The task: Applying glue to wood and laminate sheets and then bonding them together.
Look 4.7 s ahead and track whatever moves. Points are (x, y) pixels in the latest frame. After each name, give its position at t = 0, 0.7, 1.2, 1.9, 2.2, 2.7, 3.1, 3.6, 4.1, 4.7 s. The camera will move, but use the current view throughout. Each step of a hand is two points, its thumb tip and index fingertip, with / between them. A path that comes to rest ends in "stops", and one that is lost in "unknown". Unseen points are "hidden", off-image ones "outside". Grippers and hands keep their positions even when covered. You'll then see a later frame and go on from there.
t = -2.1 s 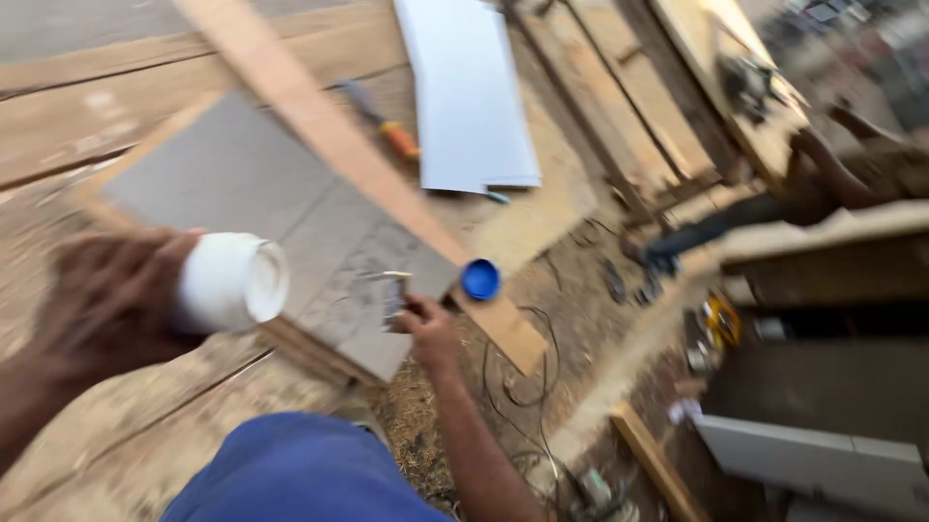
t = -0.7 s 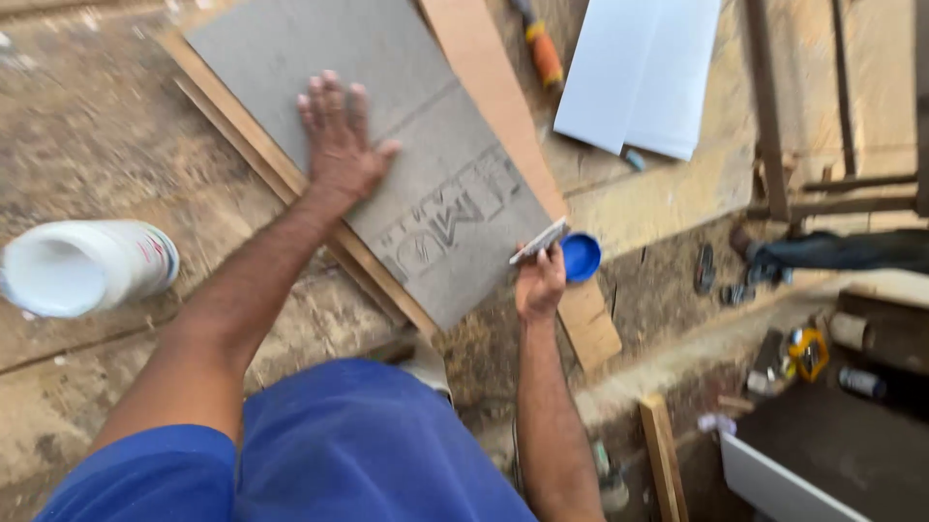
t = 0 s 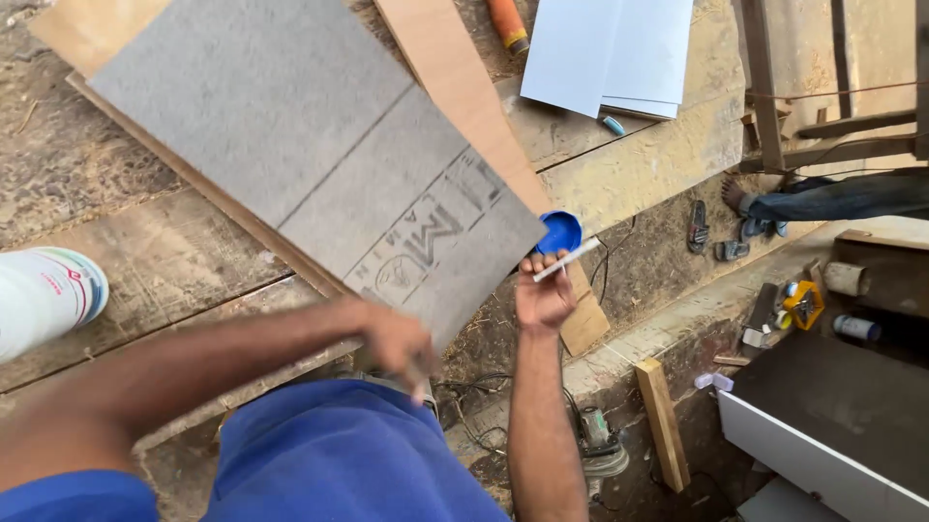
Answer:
white glue jar: (41, 299) (41, 299) (110, 218) outside (185, 173) (260, 204) (268, 195) (282, 160) (275, 135) (285, 136)
small glue spreader: (566, 260) (583, 274) (483, 190) (399, 299) (450, 286) (344, 255) (317, 227) (349, 181) (430, 196) (441, 224)
grey laminate sheet: (319, 167) (340, 120) (345, 156) stops
left hand: (414, 401)/(434, 373) (289, 224)/(250, 172) (146, 272)/outside (150, 156)/(71, 1) (160, 269)/(35, 139) (227, 310)/(208, 175) (233, 311)/(231, 159) (259, 253)/(270, 110) (262, 209)/(270, 78) (260, 205)/(290, 79)
right hand: (562, 268)/(563, 254) (591, 294)/(595, 276) (499, 204)/(496, 184) (409, 315)/(407, 298) (459, 305)/(460, 287) (398, 279)/(386, 258) (373, 263)/(364, 227) (385, 215)/(383, 190) (451, 216)/(449, 207) (464, 248)/(465, 231)

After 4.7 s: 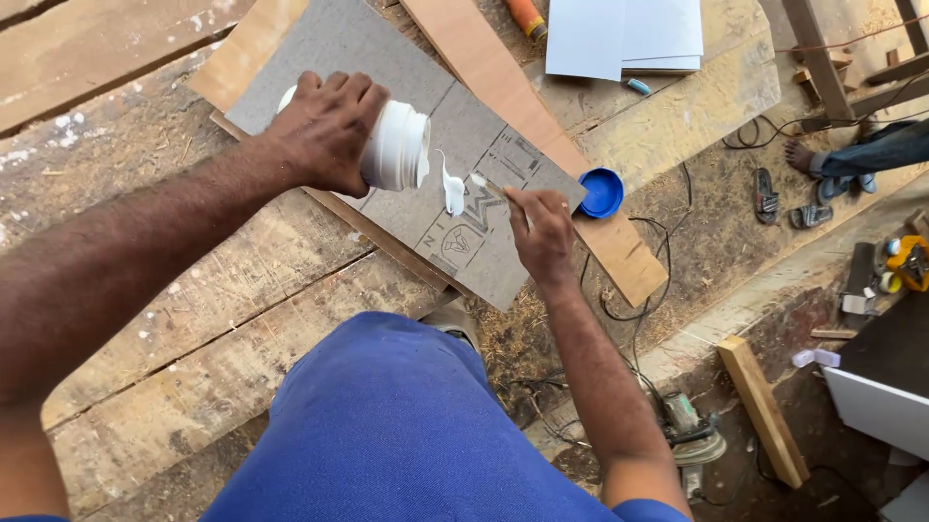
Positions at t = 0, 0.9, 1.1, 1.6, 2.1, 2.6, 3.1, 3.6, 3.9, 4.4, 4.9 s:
white glue jar: (369, 139) (399, 119) (398, 119) (380, 111) (396, 140) (388, 135) (200, 253) (236, 295) stops
small glue spreader: (489, 187) (455, 146) (460, 161) (475, 207) (482, 151) (474, 180) (491, 190) (468, 175) (428, 179) (490, 206) (402, 57)
left hand: (358, 189)/(371, 95) (372, 170)/(400, 76) (368, 166)/(404, 73) (363, 160)/(378, 65) (378, 180)/(397, 88) (380, 189)/(380, 97) (256, 247)/(158, 242) (320, 324)/(257, 333) (463, 288)/(428, 281) (464, 265)/(431, 247) (425, 285)/(434, 288)
right hand: (510, 204)/(509, 189) (473, 146)/(462, 139) (474, 171)/(469, 162) (491, 218)/(487, 211) (497, 168)/(495, 163) (484, 200)/(478, 189) (492, 203)/(497, 199) (477, 187)/(479, 178) (446, 171)/(439, 165) (505, 193)/(501, 194) (425, 55)/(415, 49)

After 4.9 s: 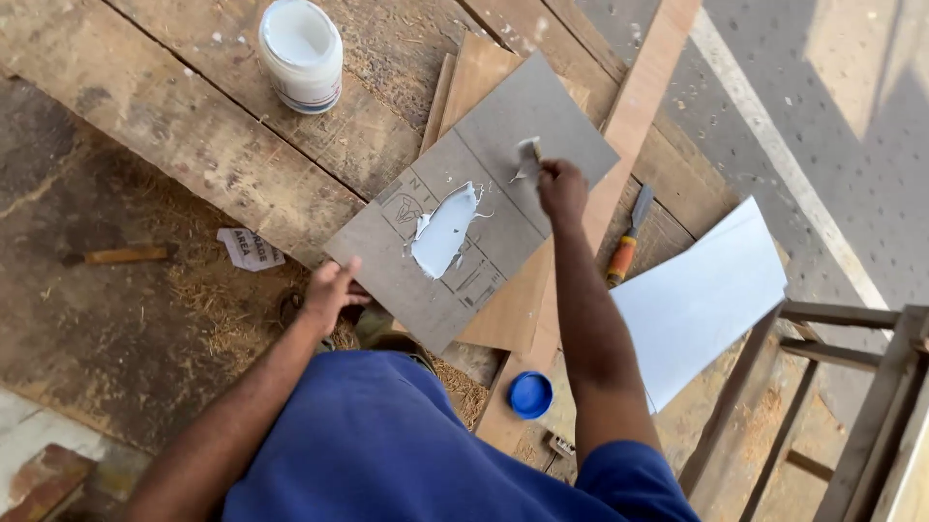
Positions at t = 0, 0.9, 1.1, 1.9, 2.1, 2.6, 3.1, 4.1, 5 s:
small glue spreader: (531, 157) (422, 245) (504, 189) (435, 214) (393, 252) (550, 152) (433, 131) (397, 145) (483, 203)
grey laminate sheet: (472, 200) (469, 184) (439, 182) (431, 177) (422, 178) (420, 184) (423, 186) (438, 192) (440, 174)
left hand: (350, 256)/(348, 272) (366, 212)/(366, 245) (329, 193)/(317, 230) (335, 212)/(367, 202) (318, 203)/(353, 193) (339, 239)/(350, 236) (348, 245)/(364, 216) (367, 250)/(384, 233) (352, 218)/(348, 230)
right hand: (541, 173)/(541, 165) (442, 257)/(438, 247) (517, 198)/(517, 188) (428, 212)/(441, 228) (406, 267)/(409, 259) (551, 157)/(551, 161) (440, 134)/(442, 129) (427, 194)/(430, 166) (489, 217)/(488, 208)

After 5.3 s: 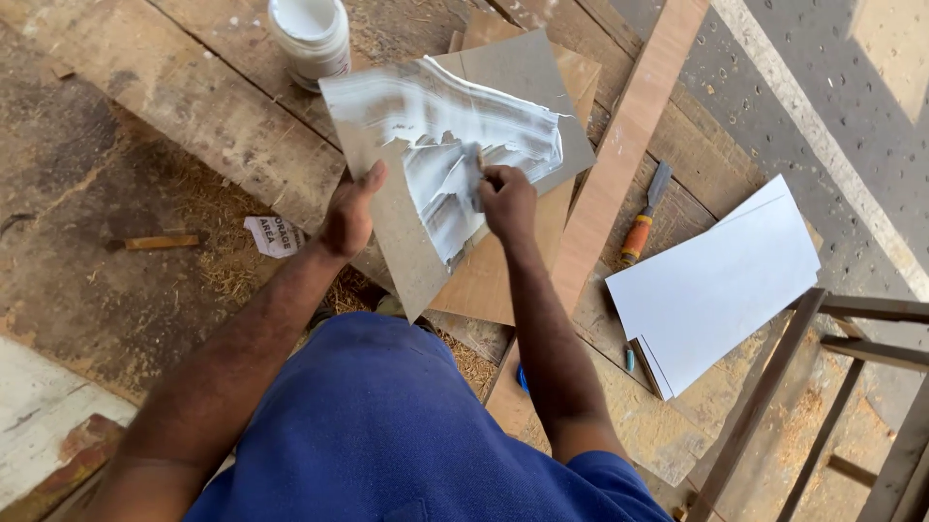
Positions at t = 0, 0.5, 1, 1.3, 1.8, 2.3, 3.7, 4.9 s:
small glue spreader: (473, 174) (411, 234) (531, 171) (501, 166) (496, 166) (386, 172) (478, 259) (505, 208)
grey laminate sheet: (454, 157) (447, 138) (449, 141) (445, 146) (447, 153) (438, 144) (453, 135) (458, 127)
left hand: (377, 167)/(396, 158) (360, 115)/(380, 108) (357, 117)/(386, 114) (353, 125)/(386, 122) (356, 128)/(376, 115) (318, 113)/(338, 106) (326, 84)/(372, 68) (331, 64)/(385, 54)
right hand: (484, 183)/(487, 174) (432, 258)/(429, 245) (537, 184)/(541, 173) (510, 184)/(511, 173) (505, 165)/(508, 159) (409, 198)/(405, 182) (489, 270)/(491, 261) (516, 228)/(517, 221)

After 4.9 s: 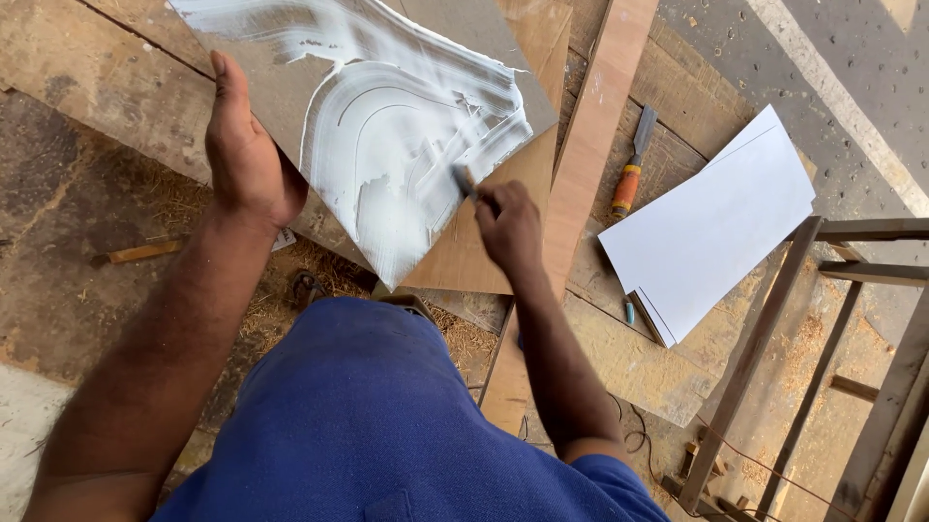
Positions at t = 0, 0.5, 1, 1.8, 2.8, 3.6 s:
small glue spreader: (466, 181) (515, 148) (460, 69) (391, 37) (318, 195) (454, 177)
grey laminate sheet: (385, 109) (376, 124) (384, 141) (365, 159) (359, 168) (355, 177)
left hand: (208, 60)/(282, 33) (212, 99)/(238, 72) (258, 176)/(277, 120) (214, 169)/(232, 106) (116, 154)/(263, 107) (148, 169)/(266, 115)
right hand: (480, 202)/(481, 194) (523, 154)/(527, 142) (455, 71)/(465, 76) (400, 60)/(402, 37) (327, 218)/(312, 202) (459, 201)/(460, 180)

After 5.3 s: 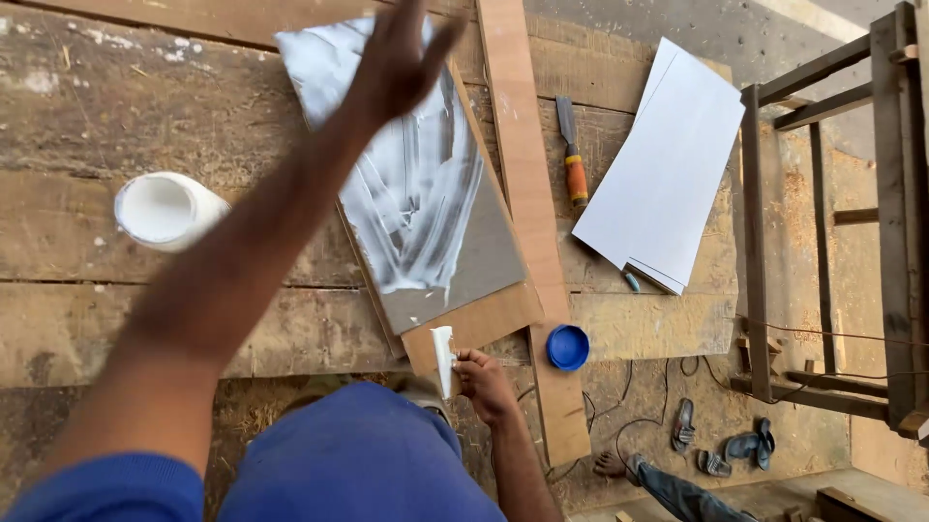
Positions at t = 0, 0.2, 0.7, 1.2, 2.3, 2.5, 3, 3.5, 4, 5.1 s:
small glue spreader: (444, 360) (464, 320) (437, 114) (380, 142) (422, 246) (408, 285) (441, 253) (427, 204) (430, 292) (484, 193)
grey laminate sheet: (406, 174) (406, 174) (414, 171) (412, 168) (398, 209) (394, 220) (390, 231) (391, 209) (388, 204) (378, 259)
left hand: (458, 30)/outside (363, 245)/(352, 242) (403, 334)/(383, 318) (414, 321)/(405, 306) (400, 317)/(393, 303) (395, 320)/(387, 303) (382, 319)/(378, 299) (376, 310)/(371, 294) (370, 308)/(363, 293) (328, 325)/(326, 306)
right hand: (459, 359)/(459, 356) (477, 329)/(475, 322) (450, 119)/(448, 111) (401, 145)/(392, 146) (437, 248)/(433, 241) (427, 289)/(423, 281) (460, 258)/(456, 246) (440, 203)/(436, 199) (447, 290)/(442, 287) (492, 206)/(489, 196)

